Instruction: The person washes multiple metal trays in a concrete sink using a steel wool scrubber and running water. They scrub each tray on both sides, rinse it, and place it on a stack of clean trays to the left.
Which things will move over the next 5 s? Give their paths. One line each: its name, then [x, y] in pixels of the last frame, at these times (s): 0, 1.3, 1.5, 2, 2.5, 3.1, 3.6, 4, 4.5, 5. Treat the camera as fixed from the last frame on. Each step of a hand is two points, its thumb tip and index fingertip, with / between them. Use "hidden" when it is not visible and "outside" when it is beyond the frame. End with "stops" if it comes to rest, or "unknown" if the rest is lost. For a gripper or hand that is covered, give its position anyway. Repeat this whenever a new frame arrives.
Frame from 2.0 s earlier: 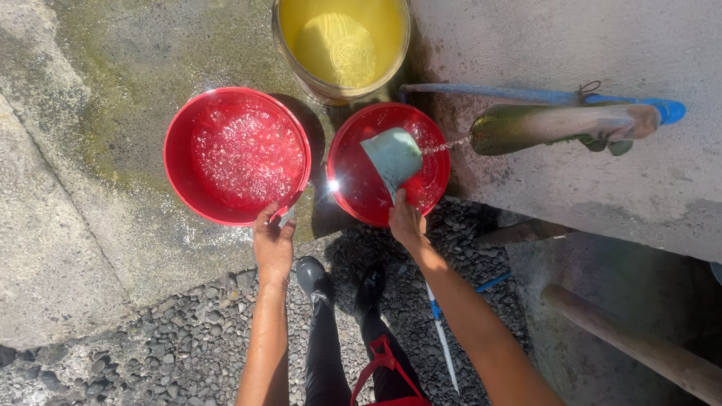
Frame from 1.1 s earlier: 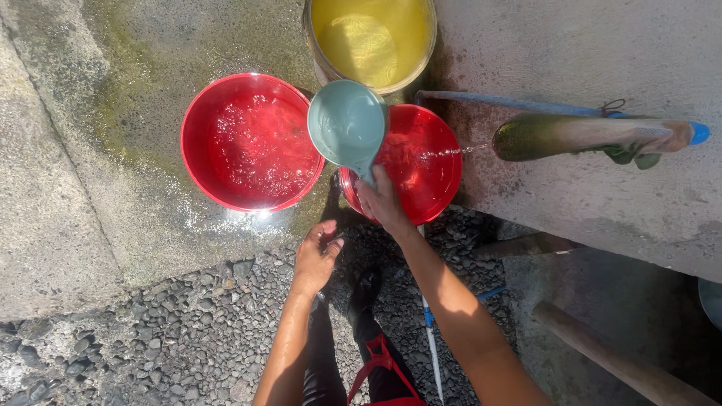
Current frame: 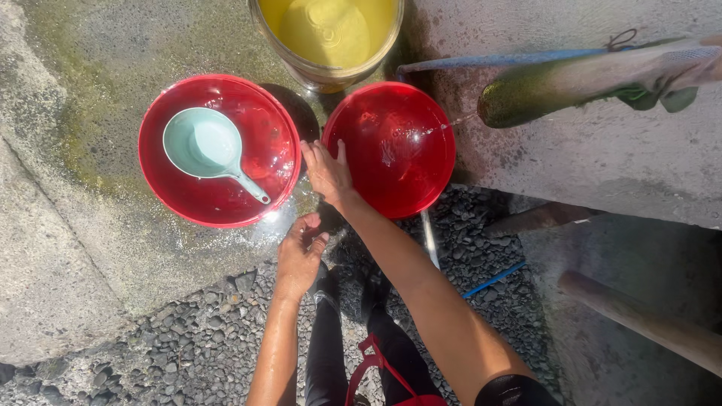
red bucket with handle: [389, 150] [355, 237] [344, 278] [369, 342] outside outside outside outside outside outside
left hand: [324, 237]/[317, 219] [298, 268]/[292, 254] [316, 302]/[326, 290] [335, 339]/[359, 339] outside outside outside outside outside outside
right hand: [309, 170]/[300, 143] [330, 281]/[344, 270] [323, 311]/[333, 304] [327, 365]/[327, 362] outside outside outside outside outside outside

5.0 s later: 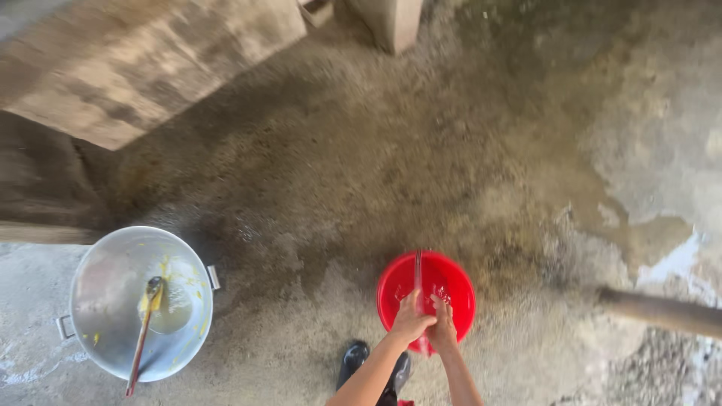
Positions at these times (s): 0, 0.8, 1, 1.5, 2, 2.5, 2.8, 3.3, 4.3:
flat metal baking tray: hidden hidden hidden hidden hidden hidden hidden [271, 60] [241, 77]
left hand: [431, 314]/[421, 294] [294, 225]/[285, 206] [221, 198]/[210, 177] [30, 59]/[9, 42] [199, 50]/[192, 48] [227, 122]/[202, 125] [217, 129]/[209, 143] [171, 107]/[201, 125] [164, 113]/[176, 127]
right hand: [431, 301]/[429, 290] [312, 249]/[310, 211] [216, 202]/[198, 145] [60, 172]/[15, 152] [253, 28]/[241, 10] [353, 69]/[355, 56] [360, 64]/[358, 54] [180, 74]/[181, 78] [190, 108]/[185, 99]

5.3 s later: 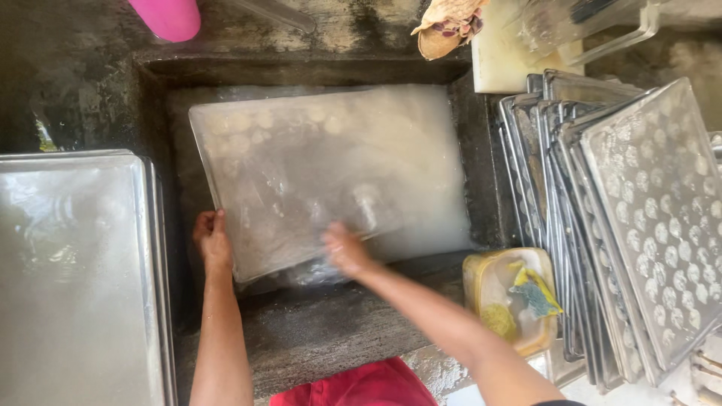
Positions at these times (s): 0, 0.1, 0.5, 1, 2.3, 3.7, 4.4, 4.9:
steel wool scrubber: hidden hidden hidden hidden [279, 104] hidden [299, 214] [381, 245]
flat metal baking tray: [322, 178] [322, 179] [317, 183] [323, 178] [351, 200] [314, 197] [346, 183] [235, 200]
left hand: [221, 212]/[222, 220] [221, 214]/[221, 222] [216, 208]/[216, 217] [221, 203]/[222, 210] [242, 184]/[244, 195] [205, 191]/[214, 208] [246, 192]/[229, 203] [131, 284]/[107, 282]
right hand: [326, 237]/[331, 243] [377, 225]/[378, 224] [320, 238]/[319, 236] [285, 255]/[285, 244] [280, 129]/[272, 111] [395, 169]/[402, 159] [307, 226]/[299, 214] [382, 221]/[377, 220]

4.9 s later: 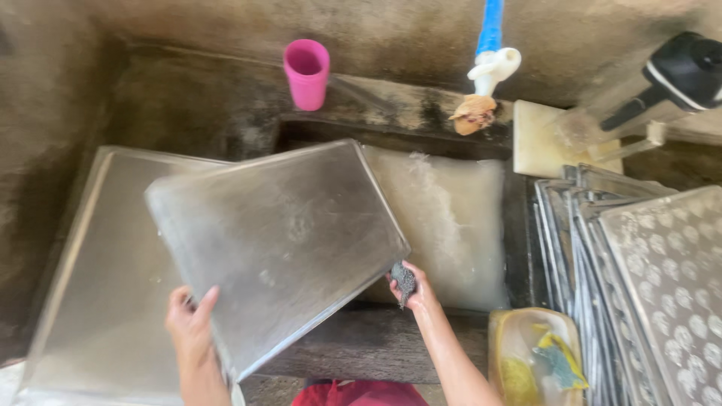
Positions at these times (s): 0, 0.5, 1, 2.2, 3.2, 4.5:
steel wool scrubber: [403, 281] [295, 229] [251, 164] [363, 210] [438, 252] hidden
flat metal baking tray: [276, 248] [182, 273] [181, 271] [138, 264] stops
left hand: [218, 292]/[199, 289] [141, 383]/[91, 394] [228, 237]/[193, 227] [292, 225]/[270, 201] [288, 260]/[284, 262] [275, 233]/[288, 249]
right hand: [403, 259]/[398, 260] [283, 212]/[286, 198] [247, 181]/[245, 174] [361, 201]/[354, 195] [437, 250]/[445, 242] [399, 253]/[390, 245]

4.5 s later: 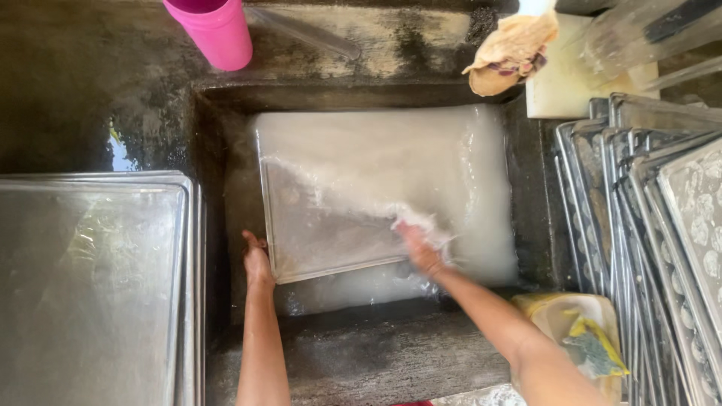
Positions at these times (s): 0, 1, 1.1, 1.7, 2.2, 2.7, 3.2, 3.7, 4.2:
steel wool scrubber: hidden hidden hidden hidden hidden hidden [458, 287] [327, 229] [12, 247]
flat metal baking tray: [367, 194] [362, 195] [355, 209] [365, 209] [360, 226] [357, 219] [355, 229] [164, 293] [128, 316]
left hand: [245, 227]/[268, 240] [237, 222]/[255, 234] [243, 228]/[257, 239] [249, 239]/[258, 255] [255, 249]/[263, 266] [250, 255]/[256, 266] [257, 312]/[248, 327] outside [56, 322]/outside
right hand: [408, 233]/[395, 224] [400, 236]/[397, 217] [426, 215]/[431, 195] [259, 201]/[255, 183] [424, 197]/[429, 185] [255, 241]/[249, 219] [460, 264]/[464, 254] [322, 212]/[314, 189] [40, 271]/[8, 256]

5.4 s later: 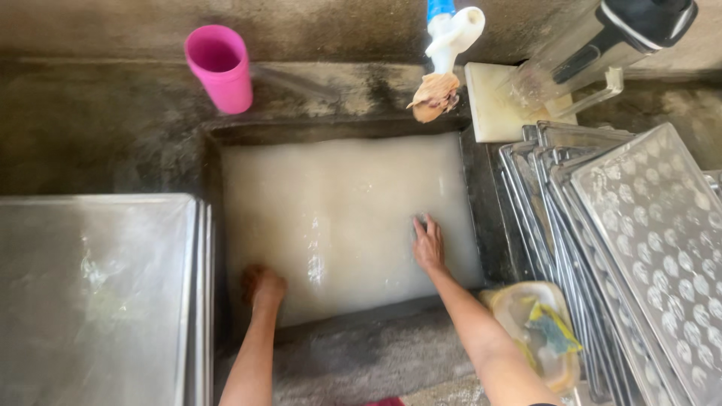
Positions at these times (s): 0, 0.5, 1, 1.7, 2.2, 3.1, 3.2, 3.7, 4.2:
steel wool scrubber: [421, 224] hidden hidden hidden [287, 249] hidden hidden hidden hidden
flat metal baking tray: hidden hidden [342, 202] [344, 209] [335, 208] [345, 218] [344, 220] [328, 215] [337, 219]
left hand: [281, 274]/[262, 262] [264, 261]/[250, 266] [237, 246]/[246, 257] [243, 244]/[253, 254] [234, 238]/[245, 248] [249, 243]/[254, 257] [248, 244]/[253, 256] [242, 242]/[245, 258] [243, 250]/[242, 262]
right hand: [417, 237]/[416, 218] [420, 224]/[422, 212] [300, 235]/[304, 222] [388, 211]/[393, 207] [295, 261]/[286, 250] [270, 236]/[262, 219] [309, 270]/[298, 256] [367, 171]/[376, 161] [278, 260]/[269, 246]

